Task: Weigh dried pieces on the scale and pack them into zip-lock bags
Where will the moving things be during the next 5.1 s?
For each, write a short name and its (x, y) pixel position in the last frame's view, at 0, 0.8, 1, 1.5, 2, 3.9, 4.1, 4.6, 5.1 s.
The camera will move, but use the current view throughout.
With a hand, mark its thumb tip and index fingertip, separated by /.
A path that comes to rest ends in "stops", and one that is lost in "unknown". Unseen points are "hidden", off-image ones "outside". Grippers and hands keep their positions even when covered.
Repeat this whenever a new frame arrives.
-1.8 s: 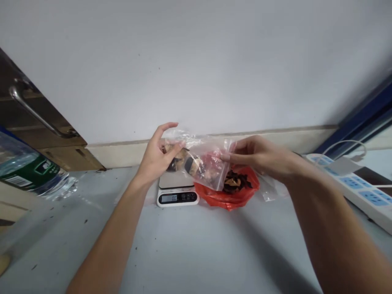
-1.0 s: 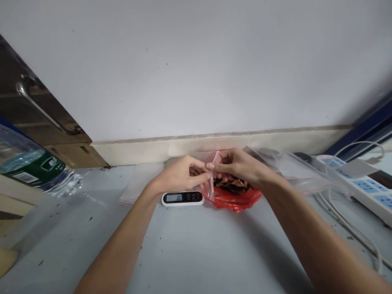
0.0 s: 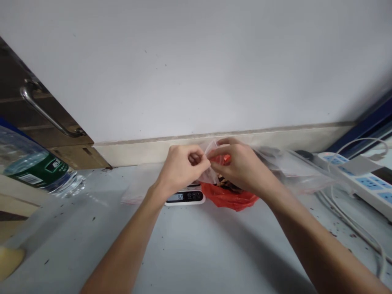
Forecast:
clear zip-lock bag: (207, 163) (214, 151) (223, 147) (206, 139) (146, 180) (136, 184) stops
clear zip-lock bag: (297, 170) (297, 170) (297, 170) (297, 170) (297, 170) (297, 170) (305, 163) (235, 160) (196, 172)
left hand: (204, 161)/(204, 168) (213, 137)/(199, 122) (219, 136)/(208, 118) (179, 131)/(171, 119) (128, 168)/(120, 176) (248, 180)/(249, 184) (247, 176)/(248, 178) (217, 136)/(209, 147) (194, 158)/(189, 162)
right hand: (214, 162)/(210, 166) (258, 168)/(260, 174) (253, 164)/(249, 159) (224, 151)/(229, 151) (140, 192)/(136, 197) (308, 158)/(301, 154) (322, 151)/(312, 149) (239, 154)/(237, 152) (200, 176)/(218, 179)

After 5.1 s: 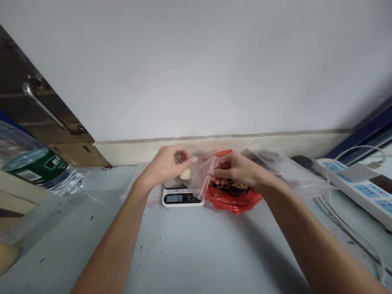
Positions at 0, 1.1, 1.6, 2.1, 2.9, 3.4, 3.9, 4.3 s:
clear zip-lock bag: (197, 174) (200, 167) (208, 160) (218, 150) (216, 141) (139, 182) (135, 185) (139, 187)
left hand: (195, 159)/(190, 163) (191, 170)/(193, 176) (195, 144)/(200, 143) (208, 137)/(203, 134) (194, 127)/(195, 129) (139, 160)/(132, 166) (135, 186)/(128, 180) (157, 182)/(159, 167)
right hand: (201, 178)/(219, 182) (206, 174)/(223, 176) (205, 174)/(200, 149) (252, 178)/(257, 185) (233, 151)/(239, 156) (167, 151)/(162, 157) (127, 211)/(129, 206) (138, 224)/(140, 210)

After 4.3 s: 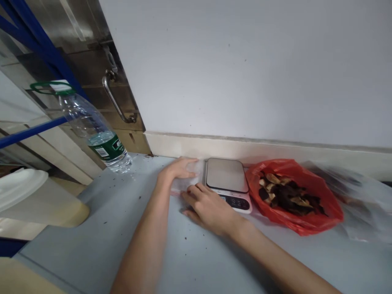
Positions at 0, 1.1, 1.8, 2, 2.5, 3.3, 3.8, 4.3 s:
clear zip-lock bag: (187, 178) (204, 175) stops
clear zip-lock bag: (355, 196) (355, 196) (249, 162) (247, 164) (248, 174) (250, 171) (250, 168) (266, 162)
left hand: (197, 177)/(198, 162) (268, 171)/(268, 159) (273, 136)/(252, 143) (256, 138)/(241, 137) (275, 186)/(271, 194) (267, 183)/(261, 192) (254, 166)/(251, 173) (272, 141)/(271, 145)
right hand: (181, 212)/(181, 199) outside (331, 155)/(305, 162) (307, 178)/(303, 179) (278, 175)/(287, 183) (278, 181)/(286, 171) (286, 176)/(293, 175) (277, 180)/(268, 151)

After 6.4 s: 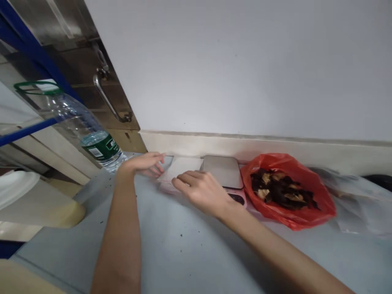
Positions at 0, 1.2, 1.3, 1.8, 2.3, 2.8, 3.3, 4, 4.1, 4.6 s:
clear zip-lock bag: (179, 171) (186, 175) (191, 175) stops
clear zip-lock bag: (358, 198) (358, 198) (358, 198) (358, 198) (314, 175) (266, 150) (251, 172) (254, 164) (256, 162) (274, 151)
left hand: (172, 156)/(163, 162) (197, 181)/(196, 159) (197, 172)/(195, 161) (261, 157)/(257, 163) (295, 165)/(296, 159) (270, 135)/(249, 128) (259, 163)/(247, 164) (250, 167)/(251, 176) (247, 158)/(249, 166) (250, 136)/(246, 126)
right hand: (181, 180)/(176, 187) (203, 207)/(197, 210) (232, 189)/(221, 192) (354, 166)/(339, 160) unknown

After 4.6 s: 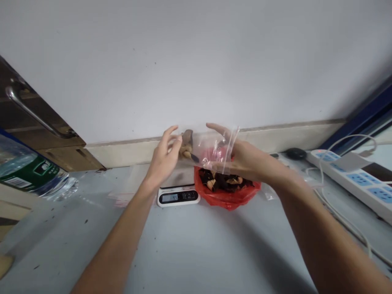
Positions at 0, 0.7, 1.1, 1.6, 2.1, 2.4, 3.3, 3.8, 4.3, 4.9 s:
clear zip-lock bag: (207, 148) (215, 146) (201, 132) (133, 183) (135, 186) (136, 182) (141, 186) (131, 184) stops
clear zip-lock bag: (279, 177) (279, 177) (279, 177) (279, 177) (279, 177) (279, 177) (279, 177) (279, 177) (261, 174) (229, 168)
left hand: (183, 138)/(182, 129) (206, 129)/(205, 125) (173, 118)/(174, 118) (120, 172)/(109, 174) (123, 188)/(116, 180) (124, 182)/(124, 174) (156, 181)/(154, 166) (174, 161)/(177, 150) (207, 161)/(213, 152) (210, 141)/(207, 132)
right hand: (204, 167)/(202, 128) (243, 162)/(239, 154) (216, 156)/(214, 153) (138, 184)/(135, 193) (136, 205)/(135, 211) (140, 206)/(136, 205) (152, 214)/(144, 218) (233, 147)/(230, 152) unknown

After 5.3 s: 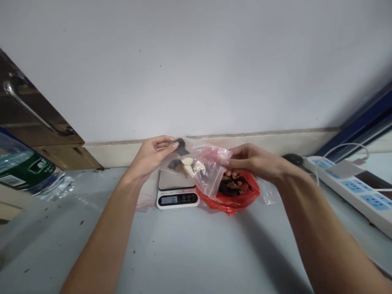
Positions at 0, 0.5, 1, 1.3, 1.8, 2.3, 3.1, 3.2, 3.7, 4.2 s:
clear zip-lock bag: (197, 165) (195, 167) (194, 167) (191, 162) (190, 162) (197, 164) (216, 147) (224, 145) (226, 141) (183, 156)
left hand: (183, 144)/(178, 144) (202, 173)/(196, 178) (199, 172)/(187, 181) (196, 172)/(187, 183) (187, 172)/(185, 182) (193, 158)/(193, 168) (205, 135)/(202, 134) (210, 133)/(209, 132) (209, 127)/(212, 121) (165, 131)/(161, 134)
right hand: (217, 168)/(227, 174) (197, 172)/(206, 172) (193, 173)/(204, 173) (193, 172)/(205, 173) (200, 173)/(210, 177) (198, 170)/(198, 169) (249, 170)/(244, 171) (242, 166)/(238, 158) (236, 154)/(237, 159) (197, 160)/(204, 149)

